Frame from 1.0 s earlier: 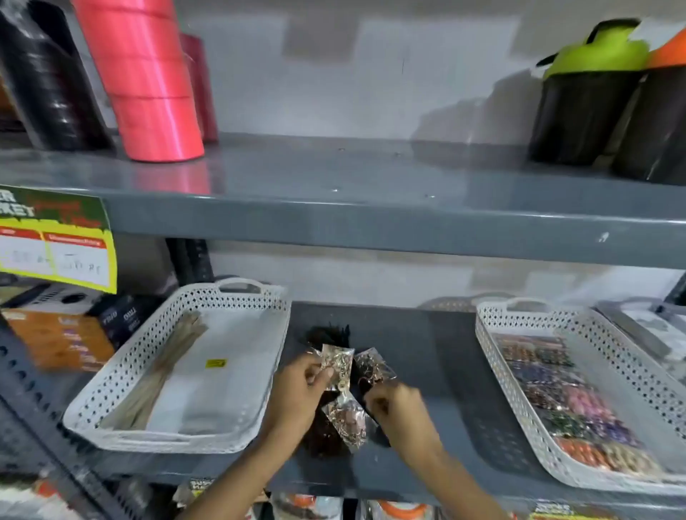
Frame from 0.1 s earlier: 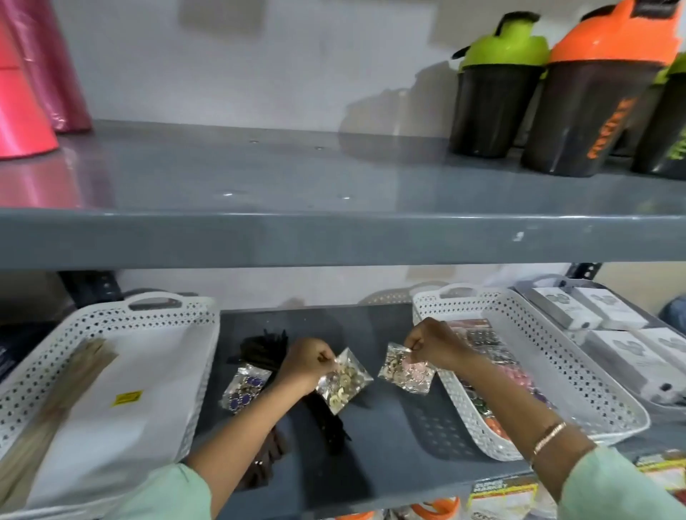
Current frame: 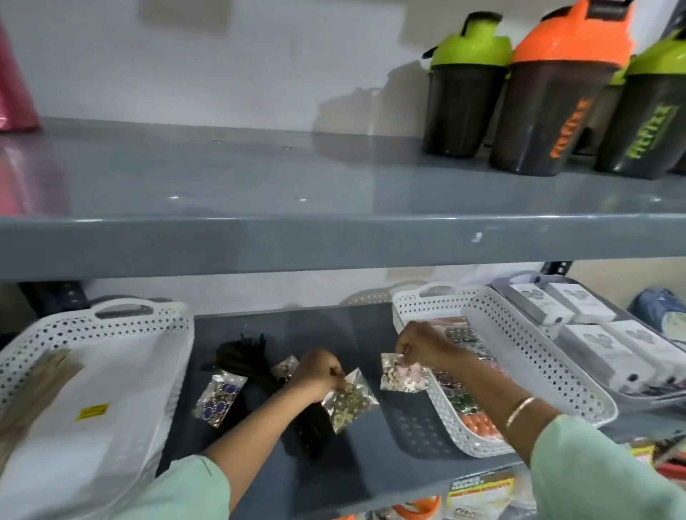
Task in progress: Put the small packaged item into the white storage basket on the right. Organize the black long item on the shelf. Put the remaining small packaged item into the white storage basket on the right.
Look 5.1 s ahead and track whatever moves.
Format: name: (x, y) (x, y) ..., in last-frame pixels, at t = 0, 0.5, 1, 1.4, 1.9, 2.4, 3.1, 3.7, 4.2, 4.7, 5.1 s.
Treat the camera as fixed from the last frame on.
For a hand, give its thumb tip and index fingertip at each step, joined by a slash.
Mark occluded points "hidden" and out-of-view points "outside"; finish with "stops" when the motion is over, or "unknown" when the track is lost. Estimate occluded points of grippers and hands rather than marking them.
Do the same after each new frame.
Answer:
packet of gold buttons: (349, 400) (366, 423) (364, 421) (364, 421) (364, 421) (364, 421) (364, 421) (364, 421) (364, 421) (369, 428) (406, 396)
packet of pinkish buttons: (403, 373) (402, 390) (405, 389) stops
packet of blue buttons: (219, 398) (219, 398) (225, 401) (222, 399) (305, 351) (361, 378) (347, 384) (347, 384) (347, 384) (360, 382) (365, 375)
packet of dark metallic buttons: (285, 369) (285, 369) (285, 369) (300, 371) (402, 388) (415, 421) stops
bundle of black zippers: (295, 410) (295, 410) (295, 410) (295, 410) (295, 410) (295, 410) (280, 399) (271, 395) (252, 421) (261, 375) (261, 375)
bundle of brown zippers: (232, 448) (232, 448) (232, 448) (232, 448) (232, 448) (232, 448) (234, 426) (211, 429) (205, 385) stops
left hand: (345, 383)/(341, 380) (360, 397)/(358, 394) (232, 370)/(234, 369) (219, 385)/(210, 369) (310, 345)/(307, 339) (354, 363)/(355, 361) (238, 406)/(226, 405) (199, 401)/(202, 391) (277, 369)/(270, 372) (344, 375)/(342, 381) (354, 360)/(352, 360)
right hand: (401, 366)/(400, 357) (397, 359)/(389, 360) (312, 353)/(319, 346) (303, 368)/(311, 364) (402, 373)/(398, 367) (414, 385)/(402, 379) (268, 396)/(284, 394) (262, 388)/(269, 387) (354, 383)/(349, 377) (374, 416)/(370, 402) (414, 381)/(413, 368)

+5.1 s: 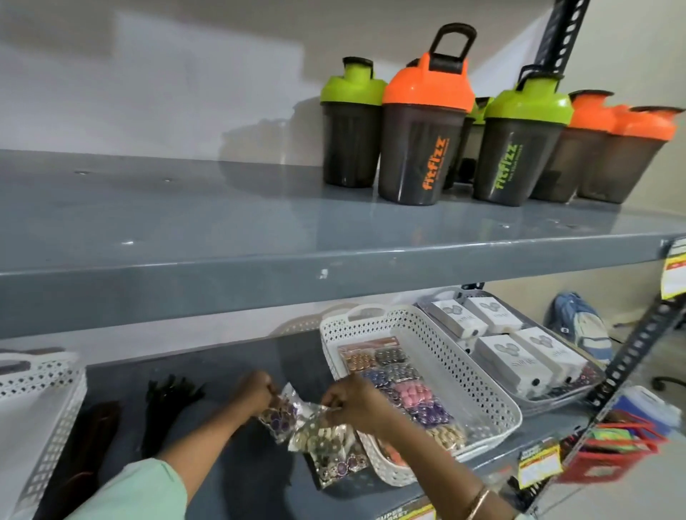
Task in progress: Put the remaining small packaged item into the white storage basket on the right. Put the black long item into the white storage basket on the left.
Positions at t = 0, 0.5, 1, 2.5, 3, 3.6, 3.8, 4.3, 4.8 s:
packet of gold buttons: (319, 432) (439, 409) (434, 409) (434, 409) (434, 409) (434, 409) (434, 409) (434, 409) hidden
packet of pinkish buttons: (333, 420) (333, 420) (333, 420) (373, 377) (377, 386) (377, 386) (377, 386) (377, 386) hidden
packet of blue buttons: (282, 414) (391, 415) (391, 416) (391, 416) (391, 416) (391, 416) (391, 416) (391, 416) hidden
packet of dark metallic buttons: (341, 463) (341, 463) (341, 463) (417, 373) (415, 382) (415, 382) (415, 382) (415, 382) hidden
bundle of black zippers: (161, 420) (161, 420) (161, 420) (161, 420) (161, 420) (161, 420) (154, 470) (168, 448) (23, 436)
bundle of brown zippers: (88, 456) (88, 456) (88, 456) (88, 456) (88, 456) (88, 456) (100, 491) (121, 497) outside
left hand: (275, 397)/(275, 397) (386, 399)/(381, 388) (352, 371)/(358, 375) (352, 347)/(356, 348) (348, 356)/(356, 358) (136, 405)/(148, 411) (87, 443)/(99, 433) (130, 448)/(120, 441) outside
right hand: (332, 413)/(333, 399) (433, 393)/(429, 383) (407, 381)/(399, 368) (411, 362)/(406, 354) (402, 352)/(395, 342) (212, 394)/(212, 400) (155, 441)/(175, 441) (154, 436)/(152, 424) outside/(2, 390)

